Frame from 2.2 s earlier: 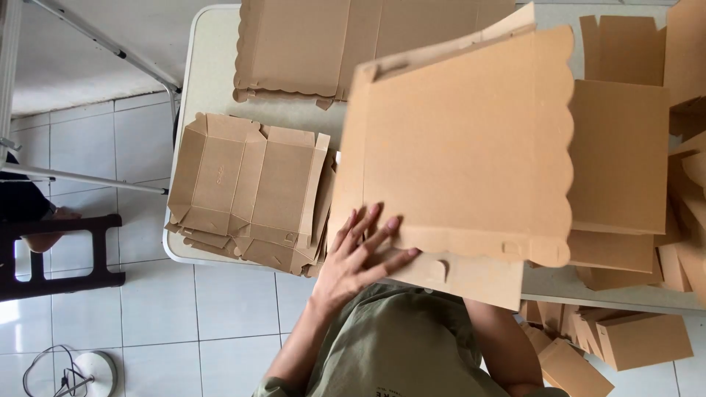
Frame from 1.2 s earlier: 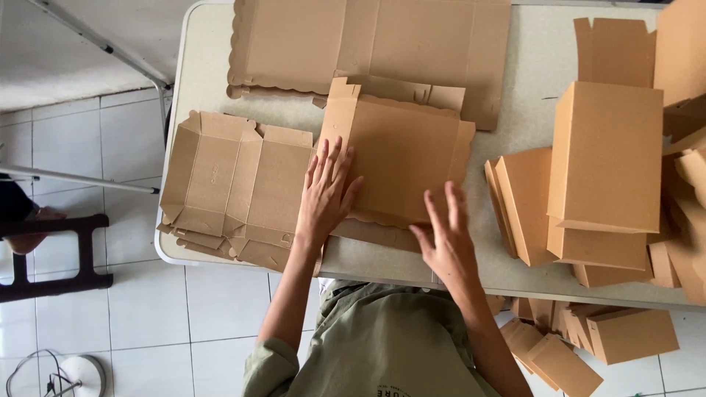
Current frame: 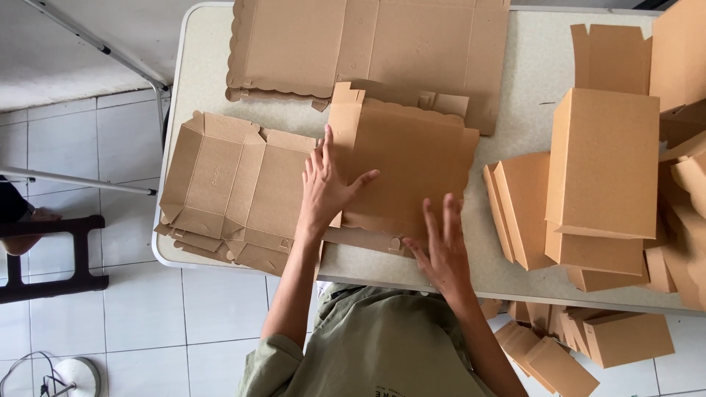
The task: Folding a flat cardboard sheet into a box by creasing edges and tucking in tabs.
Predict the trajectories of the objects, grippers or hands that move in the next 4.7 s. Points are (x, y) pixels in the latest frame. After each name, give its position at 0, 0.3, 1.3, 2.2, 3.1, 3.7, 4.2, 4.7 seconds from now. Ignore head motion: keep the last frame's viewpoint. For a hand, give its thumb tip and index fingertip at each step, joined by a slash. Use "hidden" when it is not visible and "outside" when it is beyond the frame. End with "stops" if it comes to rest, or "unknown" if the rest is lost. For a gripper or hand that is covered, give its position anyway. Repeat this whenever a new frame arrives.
scalloped-edge brown cardboard box blank: (402, 165) (396, 177) (352, 150) (357, 178) (350, 172) (350, 175) (353, 154) (317, 164)
left hand: (380, 172)/(325, 126) (370, 175)/(315, 133) (304, 192)/(309, 184) (324, 183)/(318, 182) (301, 185)/(281, 162) (295, 194)/(281, 166) (367, 260)/(321, 180) (228, 172)/(219, 168)
right hand: (406, 238)/(428, 200) (409, 234)/(439, 194) (421, 235)/(457, 183) (393, 220)/(407, 187) (417, 217)/(428, 187) (423, 211)/(419, 183) (411, 217)/(442, 159) (408, 219)/(413, 198)

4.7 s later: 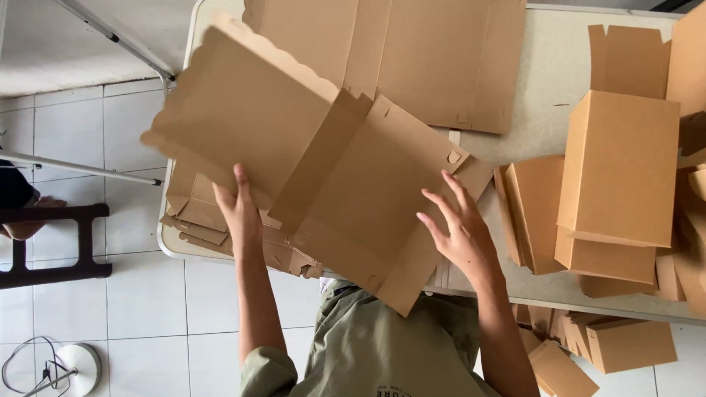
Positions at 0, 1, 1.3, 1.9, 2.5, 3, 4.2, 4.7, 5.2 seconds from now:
scalloped-edge brown cardboard box blank: (325, 160) (353, 121) (357, 127) (354, 131) (355, 128) (357, 129) (367, 139) stops
left hand: (236, 166)/(227, 161) (334, 124)/(296, 86) (415, 253)/(413, 222) (402, 259)/(398, 242) (441, 233)/(451, 208) (446, 231)/(460, 204) (458, 256)/(457, 254) (431, 242)/(416, 246) (440, 254)/(433, 238)
right hand: (418, 217)/(423, 196) (409, 238)/(407, 235) (423, 238)/(425, 229) (450, 234)/(475, 209) (453, 242)/(480, 227) (445, 239)/(473, 211) (465, 243)/(463, 218) (455, 247)/(455, 220) (448, 234)/(459, 214)

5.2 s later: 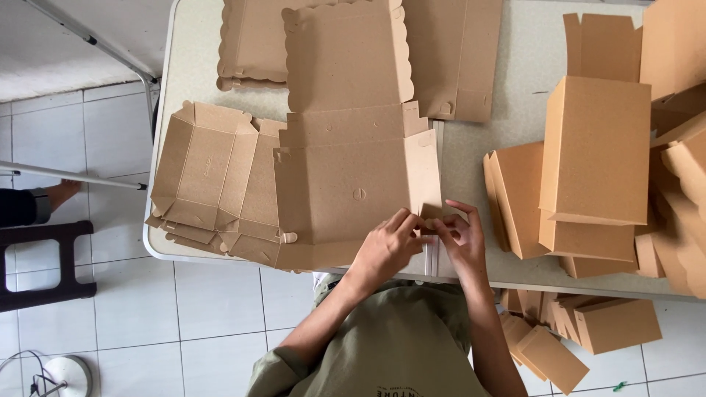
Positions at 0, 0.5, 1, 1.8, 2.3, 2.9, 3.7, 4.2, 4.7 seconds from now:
scalloped-edge brown cardboard box blank: (351, 132) (350, 128) (352, 125) (351, 122) (351, 121) (352, 117) (349, 117) (348, 119) (372, 112)
left hand: (428, 241)/(422, 226) (423, 233)/(418, 219) (423, 230)/(422, 223) (425, 225)/(425, 224) (424, 223)/(426, 223) (428, 218)/(431, 215) (416, 219)/(432, 213) (431, 201)/(427, 210) (477, 148)/(490, 167)
right hand: (436, 222)/(447, 202) (422, 219)/(437, 197) (422, 217)/(439, 194) (423, 218)/(438, 193) (426, 216)/(439, 190) (433, 208)/(434, 202) (435, 211)/(426, 211) (434, 225)/(434, 216) (395, 300)/(442, 212)

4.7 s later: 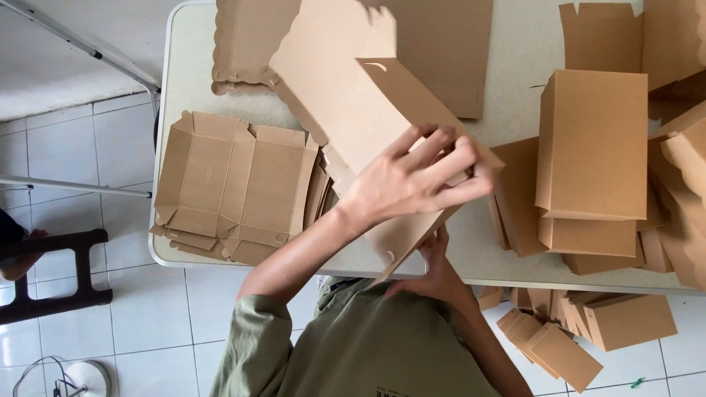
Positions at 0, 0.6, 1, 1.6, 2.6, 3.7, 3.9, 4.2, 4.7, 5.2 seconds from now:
scalloped-edge brown cardboard box blank: (359, 116) (360, 129) (324, 138) (372, 124) (335, 109) (312, 156) stops
left hand: (455, 150)/(471, 169) (543, 36)/(585, 49) outside unknown
right hand: (393, 302)/(438, 213) (443, 235)/(436, 226) (432, 203)/(440, 182) (509, 183)/(492, 161) (410, 171)/(413, 156) (459, 196)/(456, 205) (456, 197)/(462, 198) (458, 198)/(461, 197) (451, 202)/(456, 198) (447, 199)/(456, 189)

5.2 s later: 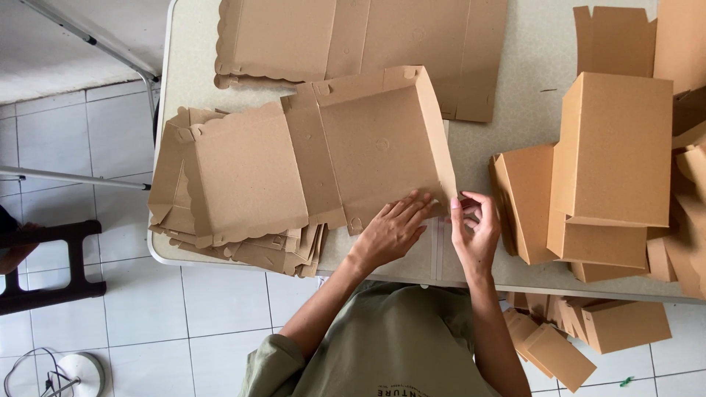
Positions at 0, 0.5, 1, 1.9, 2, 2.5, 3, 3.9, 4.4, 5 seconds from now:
left hand: (427, 228)/(433, 210) (430, 231)/(437, 210) (441, 217)/(437, 208) (414, 184)/(423, 183) (415, 187)/(420, 188) (413, 181)/(425, 181) (427, 189)/(434, 187) (430, 193)/(441, 179) (426, 193)/(442, 177) (433, 216)/(435, 191)
right hand: (456, 203)/(465, 193) (446, 212)/(454, 202) (433, 218)/(441, 199) (437, 214)/(454, 197) (437, 213)/(454, 198) (440, 204)/(448, 194) (438, 195)/(443, 189) (435, 191)/(448, 190) (436, 192)/(448, 192) (440, 192)/(445, 184)

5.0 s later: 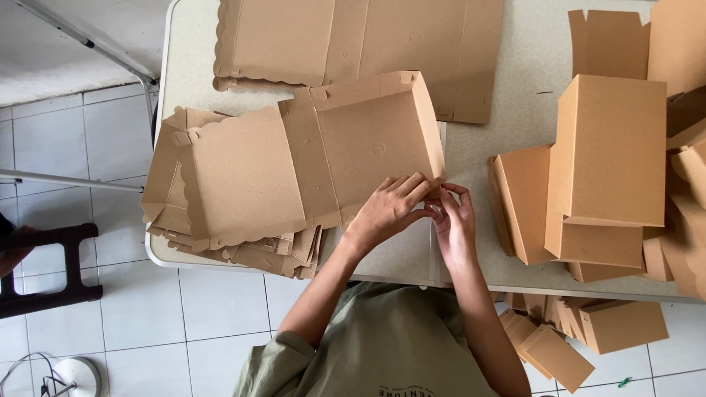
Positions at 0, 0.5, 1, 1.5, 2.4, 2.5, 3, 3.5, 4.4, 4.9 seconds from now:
scalloped-edge brown cardboard box blank: (313, 159) (315, 159) (315, 161) (314, 162) (316, 163) (316, 164) (318, 163) (316, 165) (325, 167) (326, 168)
left hand: (433, 217)/(435, 192) (435, 201)/(448, 183) (432, 196)/(439, 192) (429, 182)/(434, 169) (432, 186)/(428, 186) (431, 187)/(428, 185) (432, 213)/(431, 199) (430, 203)/(426, 197) (454, 193)/(443, 193) (456, 200)/(444, 196)
right hand: (440, 193)/(445, 185) (445, 206)/(452, 184) (443, 195)/(442, 185) (442, 196)/(442, 190) (452, 193)/(444, 193) (449, 193)/(443, 192) (441, 197)/(443, 198) (447, 203)/(442, 173) (434, 221)/(460, 183) (425, 225)/(463, 182)

